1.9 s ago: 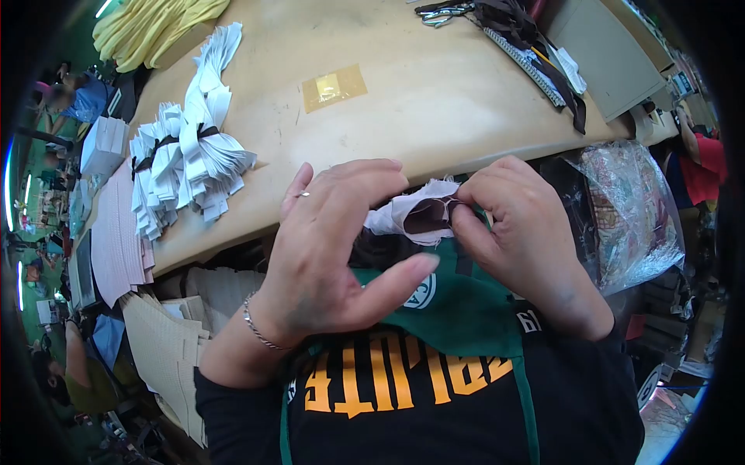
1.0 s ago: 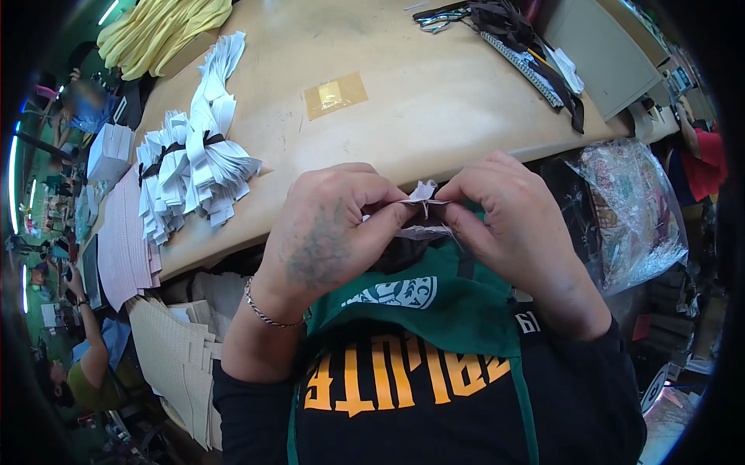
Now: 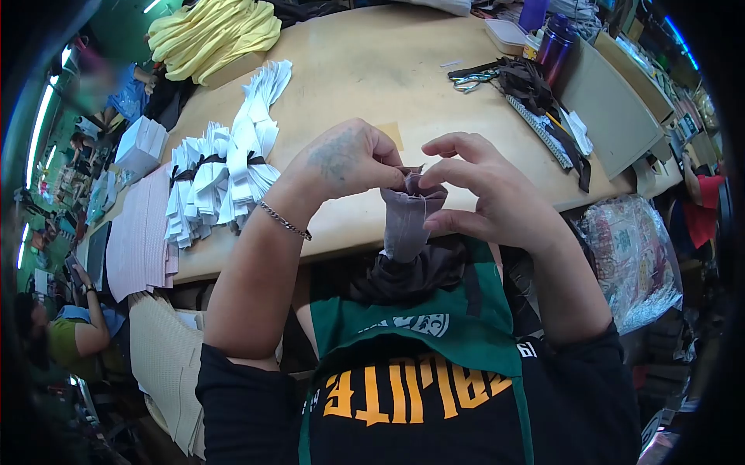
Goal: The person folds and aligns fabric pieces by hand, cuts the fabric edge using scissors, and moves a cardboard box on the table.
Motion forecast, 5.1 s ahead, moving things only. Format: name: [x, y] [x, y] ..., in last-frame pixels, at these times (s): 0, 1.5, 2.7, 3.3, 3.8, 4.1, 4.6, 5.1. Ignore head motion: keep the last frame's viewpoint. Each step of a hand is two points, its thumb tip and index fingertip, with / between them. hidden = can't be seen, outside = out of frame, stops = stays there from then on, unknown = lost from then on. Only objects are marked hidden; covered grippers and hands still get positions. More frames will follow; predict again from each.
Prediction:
dark brown fabric bag with lilac strap: [405, 250] [414, 257] [423, 273] [422, 241] [428, 232] [428, 231] [421, 233] [418, 233]
left hand: [398, 181]/[391, 178] [423, 240]/[424, 194] [392, 281]/[387, 288] [427, 200]/[423, 188] [438, 188]/[438, 183] [439, 184]/[442, 176] [428, 167]/[431, 162] [426, 181]/[435, 178]
right hand: [434, 217]/[430, 185] [461, 249]/[461, 236] [442, 292]/[447, 281] [449, 204]/[450, 204] [458, 205]/[462, 197] [461, 206]/[472, 195] [464, 204]/[482, 189] [452, 161]/[455, 161]

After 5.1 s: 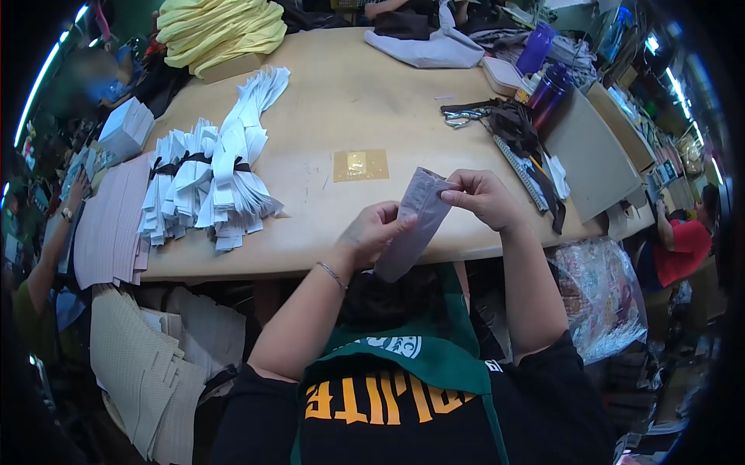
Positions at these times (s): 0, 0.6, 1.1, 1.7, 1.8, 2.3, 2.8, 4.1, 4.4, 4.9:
dark brown fabric bag with lilac strap: [398, 262] [398, 266] [412, 278] [412, 280] [408, 278] [407, 278] [345, 264] [401, 235] [406, 238] [404, 243]
left hand: [413, 213]/[420, 210] [399, 233]/[409, 227] [408, 259]/[414, 248] [412, 245]/[410, 212] [408, 230]/[406, 206] [406, 228]/[409, 210] [324, 242]/[323, 229] [405, 220]/[401, 211] [409, 225]/[405, 216] [423, 210]/[424, 218]
right hand: [440, 196]/[442, 197] [423, 265]/[433, 210] [418, 264]/[452, 204] [426, 247]/[450, 203] [419, 251]/[446, 202] [422, 260]/[444, 235] [381, 156]/[383, 146] [435, 219]/[444, 212] [426, 231]/[438, 220] [435, 242]/[443, 235]

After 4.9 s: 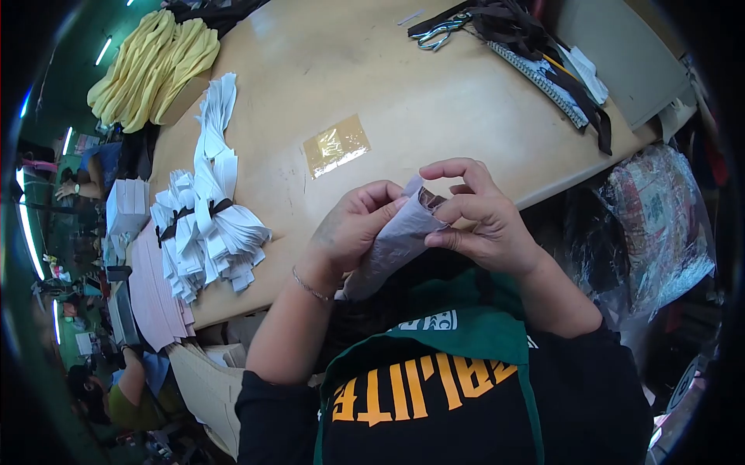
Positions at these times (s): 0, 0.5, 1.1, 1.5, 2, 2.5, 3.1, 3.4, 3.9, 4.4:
dark brown fabric bag with lilac strap: [387, 258] [401, 254] [408, 257] [420, 246] [419, 252] [419, 254] [324, 307] [239, 338] [277, 272] [273, 279]
left hand: [404, 199]/[411, 206] [387, 190]/[399, 196] [388, 194]/[400, 200] [396, 187]/[405, 196] [397, 187]/[406, 194] [402, 197]/[406, 199] [314, 305]/[329, 256] [191, 330]/[177, 325] [379, 235]/[385, 219] [383, 248]/[382, 223]
right hand: [427, 246]/[436, 233] [433, 251]/[448, 241] [437, 260]/[458, 247] [449, 218]/[464, 220] [442, 224]/[458, 209] [445, 217]/[460, 230] [323, 250]/[349, 244] [249, 290]/[215, 209] [497, 194]/[505, 170] [426, 230]/[426, 189]

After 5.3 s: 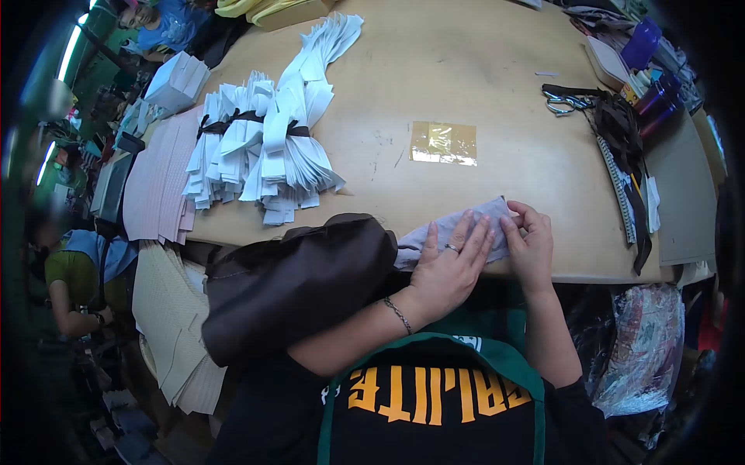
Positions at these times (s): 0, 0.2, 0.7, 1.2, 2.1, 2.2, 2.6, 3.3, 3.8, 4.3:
dark brown fabric bag with lilac strap: [338, 273] [341, 268] [336, 268] [352, 264] [357, 257] [352, 257] [328, 257] [324, 263] stops
large silver scissors: [568, 102] [568, 102] [568, 102] [574, 102] [569, 236] [558, 261] [537, 334] [524, 319] stops
right hand: [504, 219]/[510, 206] [502, 222]/[509, 207] [534, 210]/[544, 198] [537, 93]/[550, 95] [564, 282]/[570, 282] [550, 319]/[553, 311] [528, 378]/[525, 377] [524, 359]/[519, 362] [521, 355]/[517, 360] [519, 358]/[518, 366]

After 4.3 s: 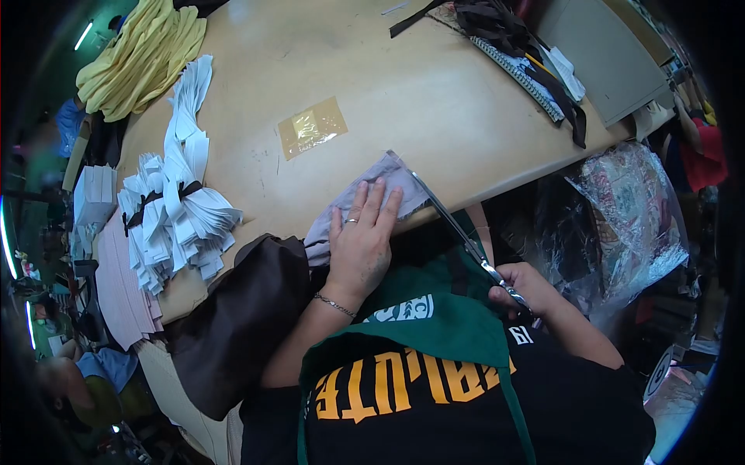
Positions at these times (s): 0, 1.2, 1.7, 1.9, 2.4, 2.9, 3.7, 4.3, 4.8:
dark brown fabric bag with lilac strap: [270, 286] [272, 293] [274, 295] [274, 295] [258, 301] [238, 307] [344, 122] stops
large silver scissors: [473, 249] [471, 242] [463, 229] [461, 229] [459, 235] [467, 80] [454, 60] stops
flat cardboard box with cartoon sticker: [634, 29] [634, 29] [634, 29] [634, 29] [634, 29] [634, 29] [626, 14] [623, 14] hidden
left hand: [372, 227]/[396, 190] [386, 238]/[408, 202] unknown
right hand: [483, 293]/[492, 298] [479, 284]/[491, 294] [470, 269]/[480, 280] [467, 270]/[480, 281] [460, 279]/[482, 288] [476, 118]/[505, 114] [663, 59]/[669, 68] [650, 51]/[666, 58] unknown

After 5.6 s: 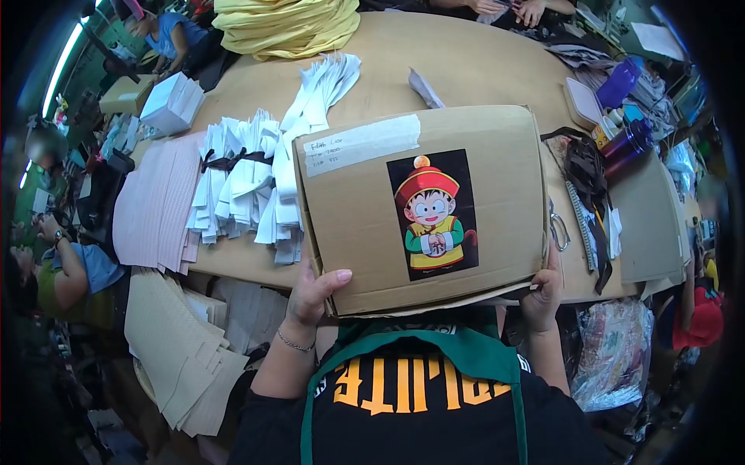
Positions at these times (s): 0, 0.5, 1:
flat cardboard box with cartoon sticker: [421, 209] [146, 156] [161, 183]
left hand: [343, 273]/[331, 221] [119, 212]/[130, 208] [129, 235]/[137, 254]
right hand: [509, 270]/[533, 271] [558, 283]/[578, 265] [556, 283]/[568, 270]

